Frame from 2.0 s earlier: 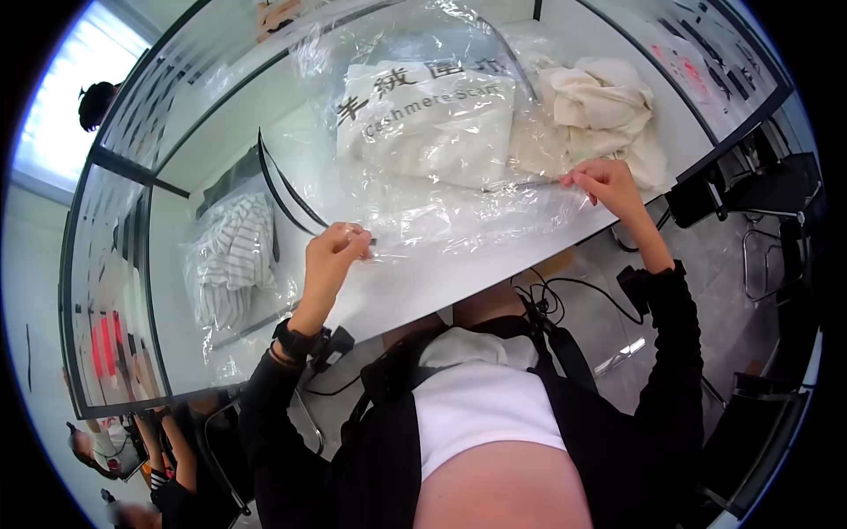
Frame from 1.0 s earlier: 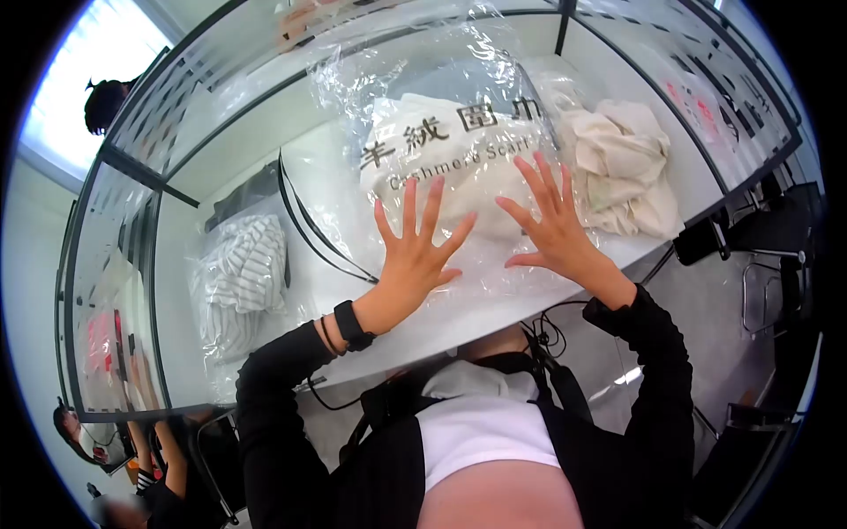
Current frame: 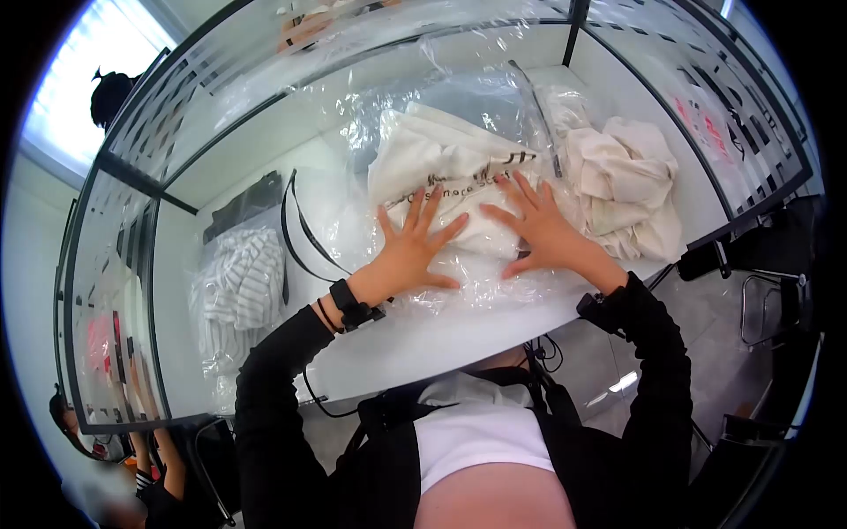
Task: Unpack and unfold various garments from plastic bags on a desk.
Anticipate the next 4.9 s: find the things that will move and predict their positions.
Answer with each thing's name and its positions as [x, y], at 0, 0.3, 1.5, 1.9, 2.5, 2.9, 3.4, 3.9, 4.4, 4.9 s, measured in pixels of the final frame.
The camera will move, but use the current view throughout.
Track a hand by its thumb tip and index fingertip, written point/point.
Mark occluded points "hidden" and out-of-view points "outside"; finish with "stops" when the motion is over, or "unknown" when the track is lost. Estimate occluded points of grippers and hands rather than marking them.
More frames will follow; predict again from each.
Cashmere Scarf bag with white garment: [450, 179] [454, 187] hidden [279, 90] [407, 240] [399, 225] [406, 241] [403, 262] [374, 199] [380, 203]
left hand: [453, 289]/[463, 218] [413, 361]/[441, 304] unknown
right hand: [508, 276]/[488, 206] [571, 335]/[546, 271] unknown

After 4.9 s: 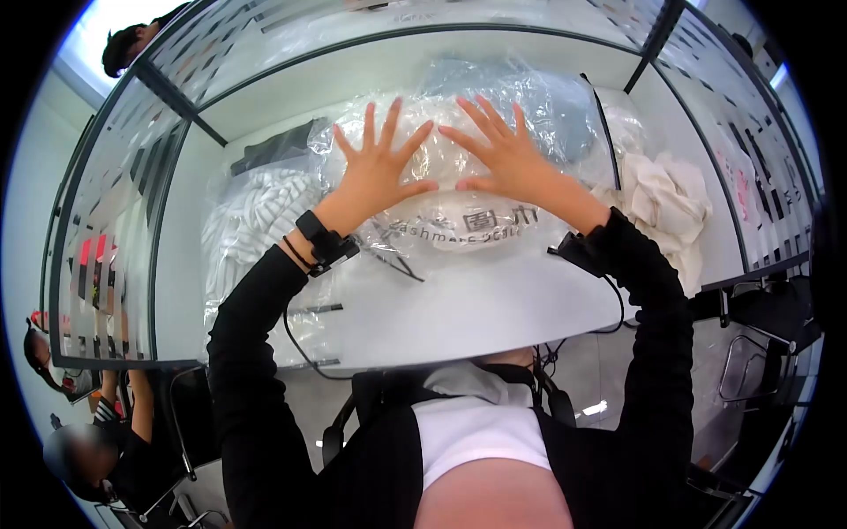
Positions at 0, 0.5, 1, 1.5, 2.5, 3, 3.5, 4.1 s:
Cashmere Scarf bag with white garment: [443, 172] [444, 172] [438, 175] [434, 178] [218, 114] [73, 99] hidden hidden
empty clear bag with black zipper: [397, 258] [397, 258] [397, 258] [382, 250] [309, 188] [100, 146] [126, 172] [376, 174]
left hand: [432, 190]/[430, 131] [430, 204]/[418, 146] [345, 206]/[302, 172] [349, 191]/[339, 142] [147, 135]/[145, 128] [76, 154]/[63, 151] [85, 154]/[91, 134] [339, 214]/[350, 169]
right hand: [461, 181]/[446, 131] [454, 193]/[438, 149] [536, 168]/[557, 160] [511, 184]/[528, 188] [426, 174]/[392, 135] [443, 228]/[428, 223] [432, 254]/[427, 257] [488, 265]/[488, 261]

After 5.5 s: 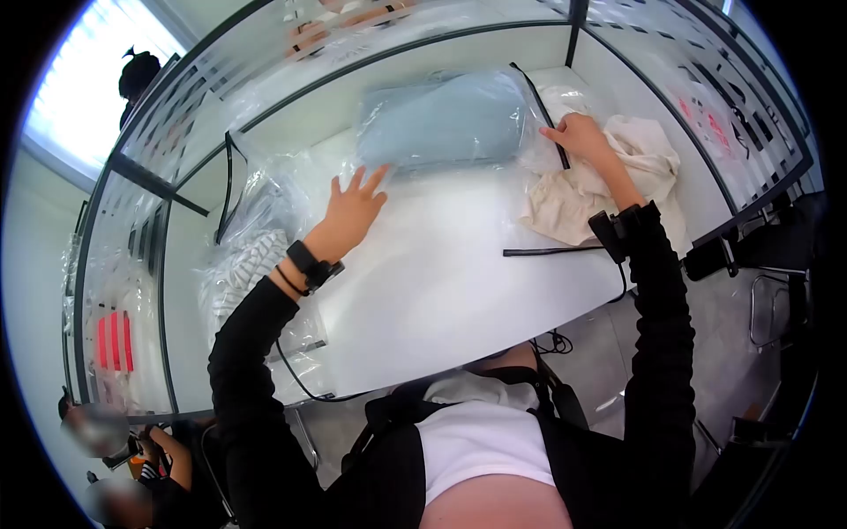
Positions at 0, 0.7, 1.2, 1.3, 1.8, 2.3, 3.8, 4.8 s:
empty clear bag with black zipper: [271, 198] [149, 169] [425, 104] stops
clear zip bag for striped hoodie: [251, 284] [251, 284] [251, 284] [251, 284] [212, 275] [198, 260] [359, 276] [362, 271]
white striped hoodie: [249, 271] [249, 271] [249, 271] [249, 271] [206, 270] [177, 262] [317, 272] [330, 274]
zip bag with light blue garment: [447, 122] [426, 145] [360, 178] [360, 178] [424, 134] [422, 131] [401, 154] [401, 154]
left hand: [364, 210]/[378, 198] [162, 223]/[177, 192] [376, 283]/[398, 250] [327, 309]/[333, 259] [180, 298]/[178, 285] [163, 287]/[155, 275] [300, 340]/[291, 326] [257, 328]/[255, 326]
right hand: [541, 135]/[565, 139] [513, 187]/[537, 202] [450, 189]/[474, 182] [427, 223]/[433, 204] [412, 183]/[376, 177] [446, 180]/[430, 177] [312, 351]/[321, 328] [384, 331]/[399, 324]

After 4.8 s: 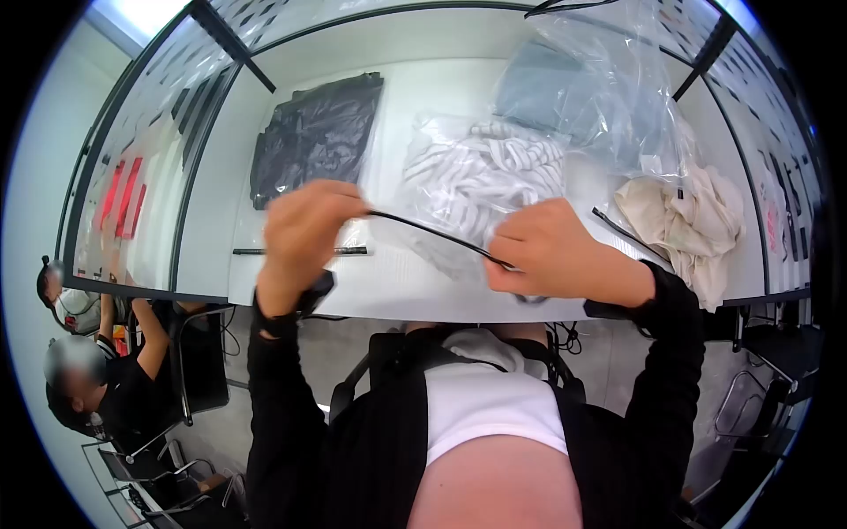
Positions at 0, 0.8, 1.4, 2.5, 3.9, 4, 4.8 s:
clear zip bag for striped hoodie: [479, 192] [442, 198] [443, 201] [513, 240] [651, 140] [716, 144] [716, 144]
white striped hoodie: [483, 176] [446, 181] [447, 179] [518, 240] [405, 194] [405, 191] [364, 149]
left hand: [344, 210]/[349, 205] [376, 288]/[389, 267] [399, 305]/[392, 294] [417, 268]/[402, 219] [356, 169]/[335, 132] [357, 160]/[338, 133] [355, 263]/[354, 247]
right hand: [497, 259]/[516, 258] [496, 133]/[497, 118] [487, 128]/[510, 141] [579, 163]/[573, 189] [620, 164]/[590, 134] [633, 135]/[613, 116] [546, 157]/[539, 130]

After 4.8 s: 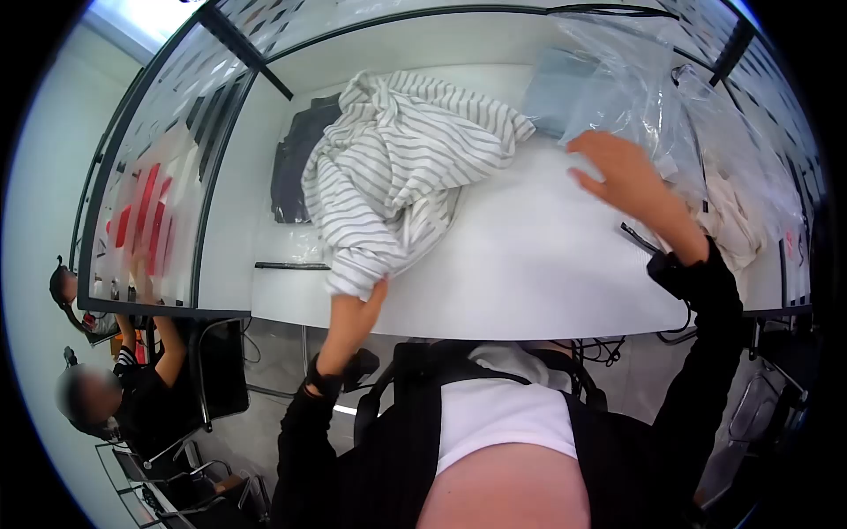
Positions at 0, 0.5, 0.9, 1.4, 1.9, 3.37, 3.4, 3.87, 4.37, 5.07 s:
white striped hoodie: [397, 165] [415, 215] [497, 213] [512, 222] [527, 226] [489, 217] [488, 214] [464, 182] [446, 197] [423, 217]
left hand: [387, 281]/[385, 264] [397, 362]/[398, 327] [346, 318]/[345, 293] [418, 248]/[424, 221] [552, 130]/[563, 121] [482, 109]/[475, 83] [475, 113]/[468, 86] [312, 103]/[315, 99] unknown
right hand: [580, 173]/[574, 145] [494, 172]/[491, 148] [636, 136]/[627, 119] [624, 217]/[615, 190] [628, 174]/[620, 169] [602, 214]/[568, 172] [601, 211]/[575, 170] [640, 46]/[636, 26] unknown

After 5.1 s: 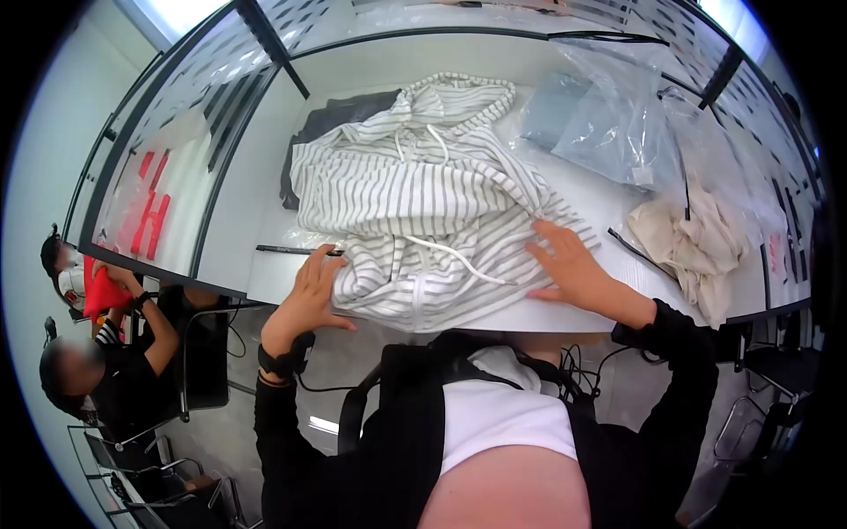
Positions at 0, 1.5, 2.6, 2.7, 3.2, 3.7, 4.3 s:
white striped hoodie: [423, 212] [470, 61] [465, 242] [465, 245] [467, 250] [491, 250] [489, 201]

